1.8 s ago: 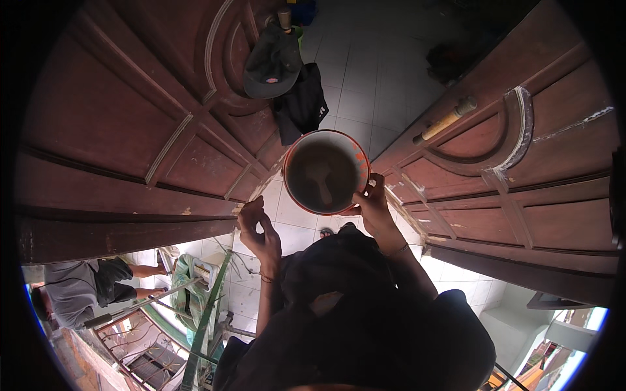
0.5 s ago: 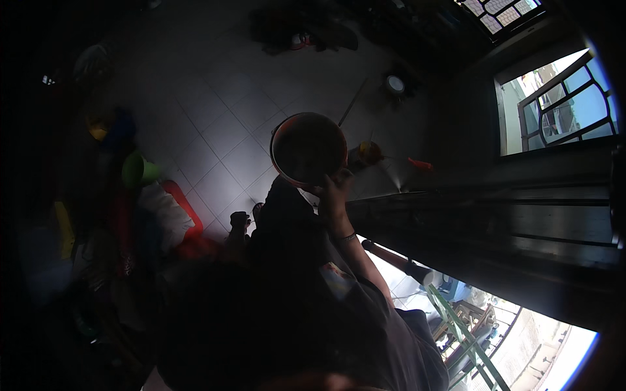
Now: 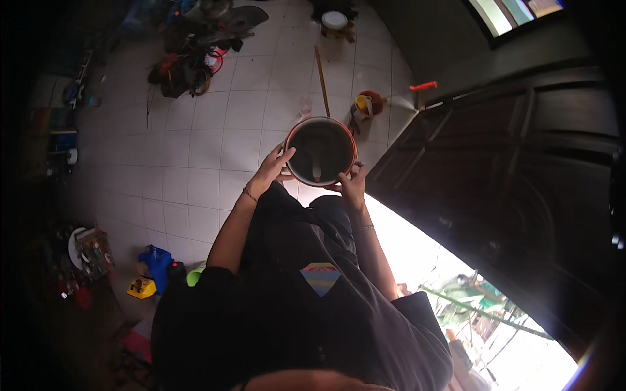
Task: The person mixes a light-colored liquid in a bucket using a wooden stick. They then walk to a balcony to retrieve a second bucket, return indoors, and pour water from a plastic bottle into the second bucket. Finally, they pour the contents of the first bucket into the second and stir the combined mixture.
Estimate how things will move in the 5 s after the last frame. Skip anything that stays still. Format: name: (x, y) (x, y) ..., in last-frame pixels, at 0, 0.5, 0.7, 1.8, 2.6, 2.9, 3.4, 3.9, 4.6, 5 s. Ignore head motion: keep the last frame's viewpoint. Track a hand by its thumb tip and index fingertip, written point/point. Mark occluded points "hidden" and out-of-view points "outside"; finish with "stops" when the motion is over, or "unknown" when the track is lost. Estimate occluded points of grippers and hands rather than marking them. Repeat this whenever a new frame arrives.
orange-rimmed bucket: (320, 152) (302, 147) (294, 150) (291, 143) (299, 142) stops
paint-covered brush: (316, 161) (297, 157) (287, 157) (301, 150) (315, 157) (335, 167) (352, 166) (349, 166) (343, 162) (343, 162)
long wooden stick: (322, 82) (322, 82) (322, 82) (322, 82) (322, 82) (322, 82) (322, 82) (322, 82) (340, 113) (344, 113)
left hand: (293, 155)/(291, 151) (277, 156)/(282, 151) (272, 155)/(275, 151) (274, 143)/(276, 143) (288, 138)/(288, 138) (277, 129)/(280, 129) (274, 120)/(275, 122) (307, 106)/(311, 100) (350, 99)/(354, 95) (351, 113)/(356, 105)
right hand: (338, 173)/(351, 161) (305, 160)/(312, 158) (288, 157)/(293, 156) (305, 155)/(307, 154) (319, 164)/(320, 166) (341, 180)/(337, 181) (346, 175)/(343, 174) (339, 174)/(340, 179) (347, 148)/(352, 146) (344, 124)/(347, 122)

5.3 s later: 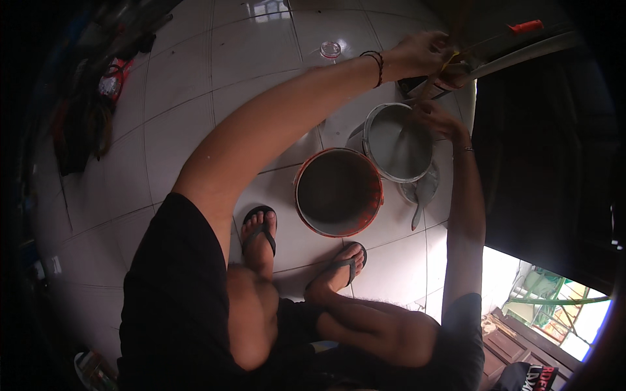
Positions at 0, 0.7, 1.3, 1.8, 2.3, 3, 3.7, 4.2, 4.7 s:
black paint bucket with white rim and handle: (396, 143) (403, 143) (407, 148) (407, 142) (407, 136) (400, 119) (438, 111) (479, 202) (413, 290)
long wooden stick: (435, 78) (455, 91) (450, 98) (454, 104) (455, 91) (473, 94) (530, 124) (580, 231) (512, 353)
left hand: (454, 56)/(452, 46) (467, 82)/(468, 77) (397, 126)/(403, 112) (397, 100)/(405, 97) (381, 111)/(379, 101) (320, 131)/(325, 129) (344, 122)/(346, 116) (389, 205)/(404, 164) (344, 292)/(364, 240)
right hand: (411, 110)/(407, 109) (422, 99)/(421, 95) (414, 110)/(421, 104) (416, 108)/(420, 109) (418, 89)/(425, 101) (428, 88)/(424, 96) (505, 87)/(500, 91) (574, 202)/(584, 181) (503, 351)/(493, 343)

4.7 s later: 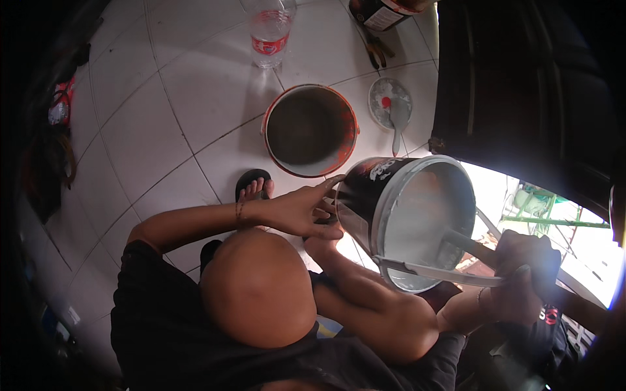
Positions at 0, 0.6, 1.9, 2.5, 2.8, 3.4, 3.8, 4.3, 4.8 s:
black paint bucket with white rim and handle: (409, 220) (375, 238) (373, 207) (372, 199) (374, 197) (374, 195) stops
long wooden stick: (523, 277) (476, 306) (507, 225) (500, 192) (501, 178) (489, 161) (486, 156) (484, 149) (488, 156)
left hand: (338, 235)/(346, 176) (318, 198)/(320, 216) (331, 209)/(338, 210) (332, 215)/(342, 211) (334, 212)/(342, 212) (334, 218)/(343, 214) (337, 218)/(347, 218) stops
right hand: (517, 277)/(504, 268) (444, 304)/(439, 299) (413, 213)/(427, 204) (402, 187)/(412, 199) (403, 177)/(409, 190) (401, 162)/(410, 182) (398, 163)/(409, 171) (390, 161)/(406, 170) (396, 158)/(412, 182)

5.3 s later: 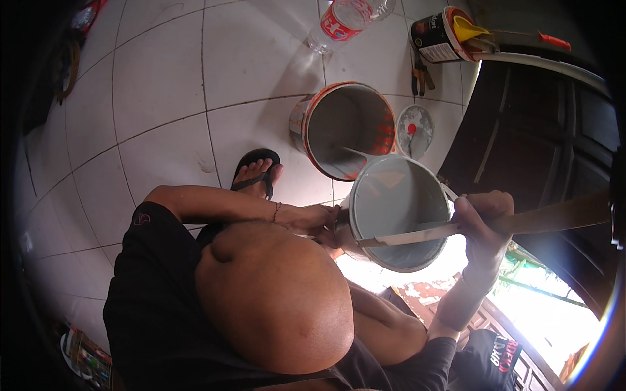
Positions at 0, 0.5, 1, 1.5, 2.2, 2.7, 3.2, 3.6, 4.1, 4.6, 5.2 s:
black paint bucket with white rim and handle: (395, 213) (398, 215) (400, 216) (398, 219) (399, 217) (396, 218) (389, 214) (398, 215) (402, 221) (407, 219) (488, 162)
long wooden stick: (525, 222) (526, 228) (526, 244) (518, 267) (508, 278) (499, 286) (499, 283) (502, 285) (506, 291) (515, 296) (595, 230)
left hand: (339, 221)/(345, 226) (340, 225)/(349, 226) (345, 224)/(355, 223) (345, 216)/(350, 214) (345, 219)/(348, 205) (343, 221)/(346, 214) (334, 223)/(331, 226) (352, 212)/(357, 211) (401, 180)/(395, 185) (456, 134)/(449, 147) (288, 129)/(336, 100)
right hand: (451, 202)/(467, 202) (458, 207)/(476, 203) (465, 219)/(476, 220) (462, 235)/(477, 228) (462, 254)/(473, 233) (465, 264)/(461, 262) (468, 263)/(464, 265) (463, 274)/(467, 252) (466, 274)/(460, 266) (478, 263)/(479, 247) (558, 153)/(549, 154)

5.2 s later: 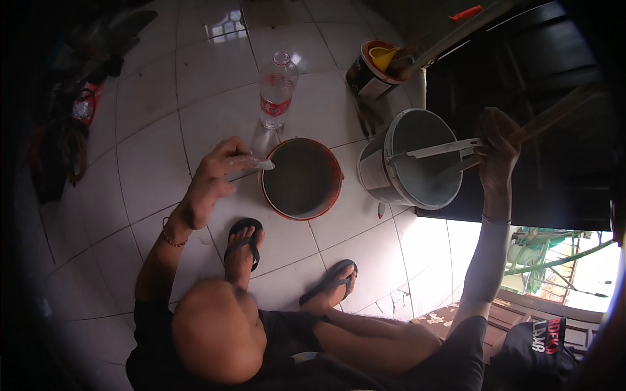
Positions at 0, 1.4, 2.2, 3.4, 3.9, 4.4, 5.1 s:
black paint bucket with white rim and handle: (412, 160) (370, 121) (382, 125) (362, 116) stops
long wooden stick: (520, 135) (394, 126) (417, 123) (347, 88) stops
clear plastic bottle with red label: (277, 91) (277, 91) (277, 91) (277, 91) (277, 91) (277, 91) (357, 37)
left hand: (229, 190)/(263, 163) (266, 238)/(282, 206) (239, 211)/(251, 200) (259, 186)/(277, 168) (235, 203)/(258, 188) (296, 99)/(243, 62) (411, 63)/outside
right hand: (485, 110)/(479, 119) (385, 61)/(387, 64) (396, 82)/(399, 83) (373, 85)/(378, 77) (389, 104)/(394, 97) (386, 117)/(394, 106) (295, 122)/(384, 54)

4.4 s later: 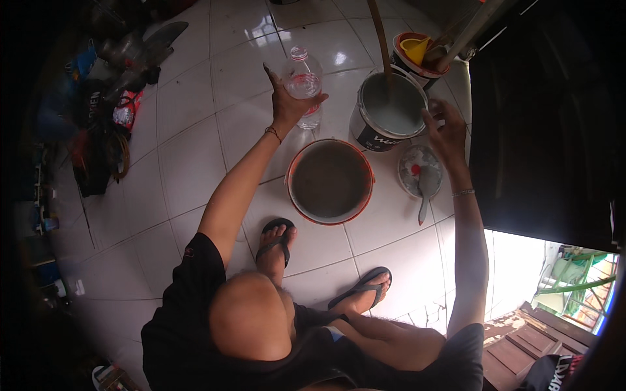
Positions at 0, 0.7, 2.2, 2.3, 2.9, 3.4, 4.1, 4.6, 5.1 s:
clear plastic bottle with red label: (303, 86) (356, 25) (401, 222) (400, 222) (404, 219) (404, 221) (407, 222) (406, 219) (424, 202)
left hand: (327, 98)/(269, 64) (409, 42)/outside (270, 188)/(284, 178) (269, 185)/(282, 175) (255, 177)/(279, 168) (263, 176)/(276, 166) (260, 174)/(275, 163) (254, 174)/(278, 162) (306, 186)/(329, 168)
right hand: (423, 113)/(431, 101) (309, 124)/(395, 40) (421, 248)/(425, 204) (422, 248)/(424, 204) (425, 249)/(427, 205) (426, 250)/(427, 207) (434, 251)/(431, 207) (429, 247)/(431, 204) (408, 234)/(439, 193)

